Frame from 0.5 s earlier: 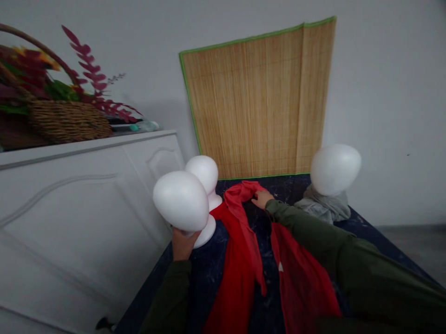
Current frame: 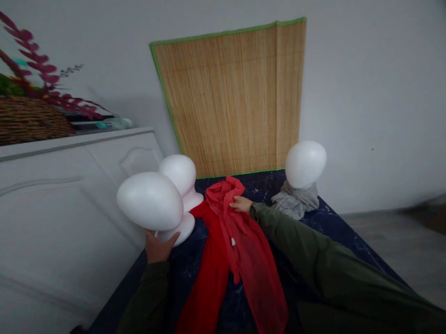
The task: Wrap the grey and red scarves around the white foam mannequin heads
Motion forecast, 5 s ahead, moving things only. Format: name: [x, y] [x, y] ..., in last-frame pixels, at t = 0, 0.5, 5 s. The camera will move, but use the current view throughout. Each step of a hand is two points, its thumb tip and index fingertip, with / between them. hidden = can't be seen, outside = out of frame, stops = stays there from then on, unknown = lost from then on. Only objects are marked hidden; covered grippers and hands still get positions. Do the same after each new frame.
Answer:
coral red scarf: [240, 232] [260, 225] [260, 225]
grey scarf: [295, 200] [295, 200] [256, 250]
right hand: [229, 206]/[229, 205] [286, 228]/[283, 227] [268, 249]/[263, 254]

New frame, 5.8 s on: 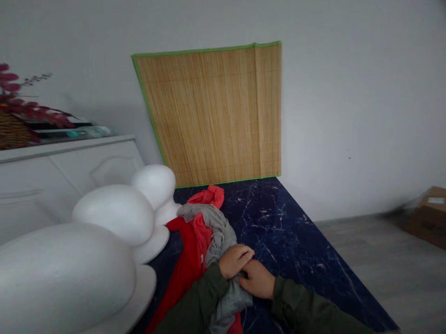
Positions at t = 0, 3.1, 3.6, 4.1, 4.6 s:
white foam mannequin head: [70, 281] [254, 196] [255, 201] stops
grey scarf: [224, 250] hidden hidden hidden [311, 300]
left hand: [252, 253]/[257, 255] [260, 222]/[247, 209] [247, 262]/[234, 228] [259, 308]/[254, 244] [246, 283]/[263, 262]

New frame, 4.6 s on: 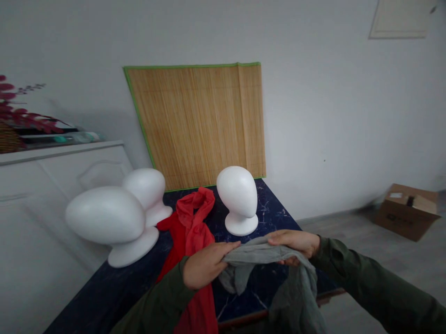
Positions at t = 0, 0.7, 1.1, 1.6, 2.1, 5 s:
grey scarf: [275, 264] [254, 278] [257, 275] [256, 275] [249, 253] [239, 231]
left hand: [227, 259]/[242, 242] [232, 243]/[238, 242] [230, 246]/[230, 256] [226, 236]/[230, 238] [168, 260]/[184, 261] [236, 237]/[234, 224]
right hand: [267, 240]/[262, 252] [276, 281]/[262, 271] [267, 253]/[269, 268] [266, 254]/[268, 256] [292, 242]/[277, 233] [241, 248]/[237, 242]

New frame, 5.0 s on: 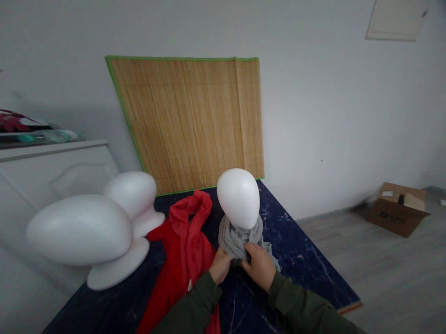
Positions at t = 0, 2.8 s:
white foam mannequin head: [238, 200] [257, 174]
grey scarf: [242, 241] [253, 203]
left hand: [239, 249]/[236, 233] [203, 239]/[194, 231]
right hand: [244, 260]/[240, 253] [264, 202]/[268, 197]

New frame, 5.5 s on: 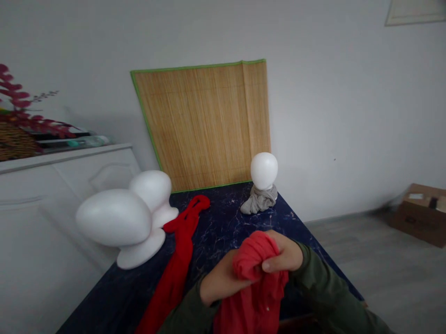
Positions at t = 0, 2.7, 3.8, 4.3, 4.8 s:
coral red scarf: [254, 274] outside [249, 318] [224, 296] [205, 219]
left hand: [258, 281]/[259, 254] outside outside/[239, 282] [175, 324]/[197, 253] [80, 150]/[101, 136]

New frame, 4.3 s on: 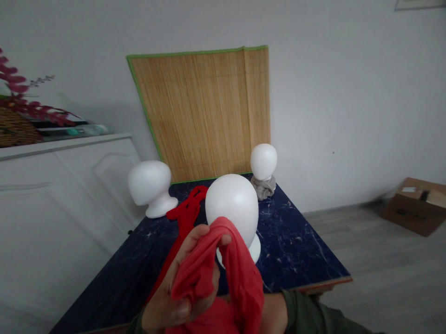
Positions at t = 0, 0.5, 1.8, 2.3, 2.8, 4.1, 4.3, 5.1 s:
white foam mannequin head: [233, 208] [233, 208] [233, 208] [233, 208] [233, 208] [269, 198] [267, 182] [277, 180]
coral red scarf: [226, 264] [210, 198] [230, 274] [233, 276] [236, 274] [263, 242] [276, 215] [279, 212]
dark red scarf: [178, 241] [178, 241] [178, 241] [178, 241] [178, 241] [178, 241] [178, 241] [189, 221]
left hand: [186, 282]/[201, 232] [94, 130]/[110, 119] [237, 268]/[239, 265] unknown

